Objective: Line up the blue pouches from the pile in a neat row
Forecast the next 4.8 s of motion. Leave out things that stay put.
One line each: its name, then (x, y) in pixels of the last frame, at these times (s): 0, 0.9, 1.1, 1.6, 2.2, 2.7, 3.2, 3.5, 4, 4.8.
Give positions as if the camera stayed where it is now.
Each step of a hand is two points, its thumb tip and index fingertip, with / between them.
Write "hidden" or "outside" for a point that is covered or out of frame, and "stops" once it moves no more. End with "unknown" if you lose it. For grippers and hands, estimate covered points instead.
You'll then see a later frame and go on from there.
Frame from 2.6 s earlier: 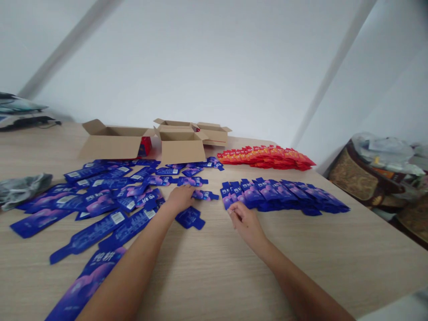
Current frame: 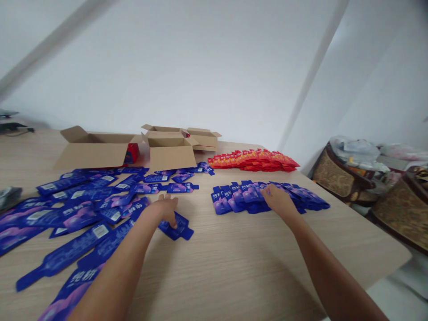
blue pouch: (176, 226) (226, 214) (235, 201) (231, 190) (276, 188) (283, 190) hidden hidden hidden hidden
blue pouch: (181, 188) (181, 188) (181, 188) (181, 188) (181, 188) (187, 186) (196, 188) (212, 200) (228, 214) (228, 187)
left hand: (172, 228)/(177, 206) (231, 205)/(231, 221) (228, 197)/(231, 221) (235, 209)/(229, 223) (208, 191)/(204, 205) (183, 188)/(181, 185) (187, 195)/(190, 194) (212, 191)/(208, 201) (232, 202)/(234, 212) (234, 207)/(228, 210)
right hand: (262, 190)/(266, 193) (231, 207)/(225, 205) (239, 201)/(236, 202) (235, 206)/(233, 213) (285, 187)/(290, 193) (287, 190)/(286, 191) (272, 185)/(269, 186) (217, 212)/(213, 220) (233, 207)/(232, 208) (235, 206)/(234, 216)

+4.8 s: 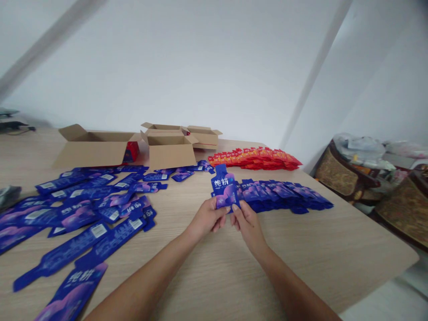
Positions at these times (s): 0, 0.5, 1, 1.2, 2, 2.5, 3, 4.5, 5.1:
blue pouch: (225, 189) (264, 187) (280, 189) hidden hidden hidden hidden hidden hidden
blue pouch: (181, 177) (181, 177) (181, 175) (183, 174) (214, 196) (227, 202) (222, 197) (192, 191) (189, 191)
left hand: (233, 207)/(228, 210) (211, 190)/(209, 203) (178, 184)/(179, 179) (182, 183)/(183, 174) (206, 193)/(203, 200) (223, 204)/(225, 217) (225, 210)/(221, 215) (192, 195)/(197, 197) (193, 201)/(196, 195)
right hand: (234, 206)/(233, 216) (271, 188)/(273, 194) (281, 190)/(285, 188) (273, 191)/(275, 189) (216, 210)/(211, 209) (235, 201)/(238, 210) (225, 208)/(224, 211) (203, 183)/(207, 184) (223, 176)/(227, 175)

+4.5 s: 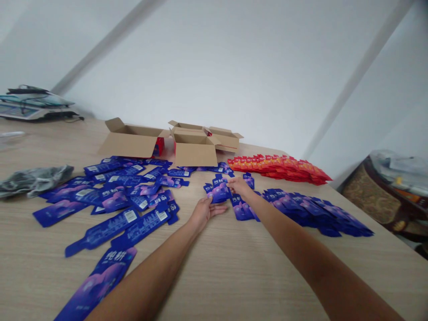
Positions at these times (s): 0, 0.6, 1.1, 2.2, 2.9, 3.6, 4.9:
blue pouch: (218, 192) (214, 190) (214, 190) (249, 205) (249, 202) (237, 198) (238, 198)
blue pouch: (248, 181) (248, 181) (240, 170) (267, 200) (267, 199) hidden hidden
left hand: (215, 195)/(220, 198) (215, 201)/(218, 196) (216, 200)/(219, 196) (249, 212)/(253, 213) (251, 208)/(243, 217) (240, 203)/(225, 202) (237, 201)/(231, 195)
right hand: (225, 185)/(229, 186) (244, 180)/(248, 180) (244, 168)/(244, 170) (280, 199)/(274, 197) (277, 199)/(276, 200) (275, 179)/(276, 179) unknown

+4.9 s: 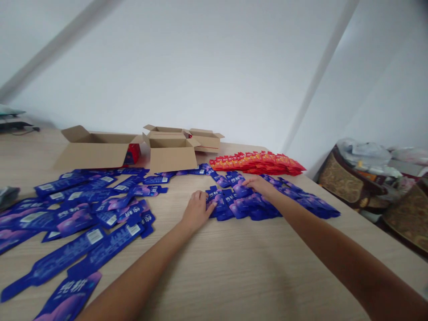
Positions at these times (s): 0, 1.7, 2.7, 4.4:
blue pouch: (221, 180) (216, 177) (245, 197) hidden
left hand: (216, 203)/(210, 197) (235, 219)/(228, 198) stops

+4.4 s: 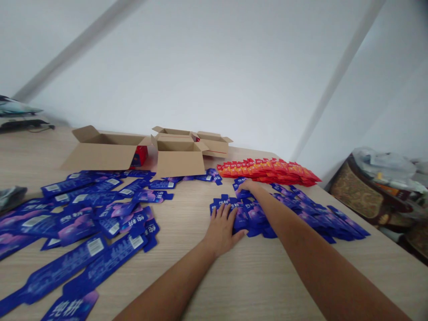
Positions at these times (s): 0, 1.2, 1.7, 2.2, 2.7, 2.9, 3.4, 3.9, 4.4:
blue pouch: (241, 186) hidden (273, 209) hidden hidden hidden hidden hidden hidden
blue pouch: hidden (254, 191) (254, 191) (254, 191) (254, 191) (254, 191) (250, 188) (247, 189) (255, 201)

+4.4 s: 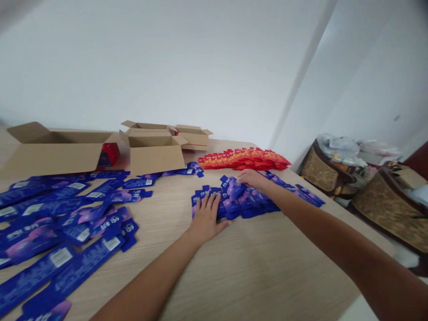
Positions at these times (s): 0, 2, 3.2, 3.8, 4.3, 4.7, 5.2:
blue pouch: hidden (263, 174) (263, 174) (258, 173) (256, 175) (255, 176) (253, 179)
left hand: (230, 223)/(222, 196) (232, 223)/(232, 200) (232, 223)/(233, 200) unknown

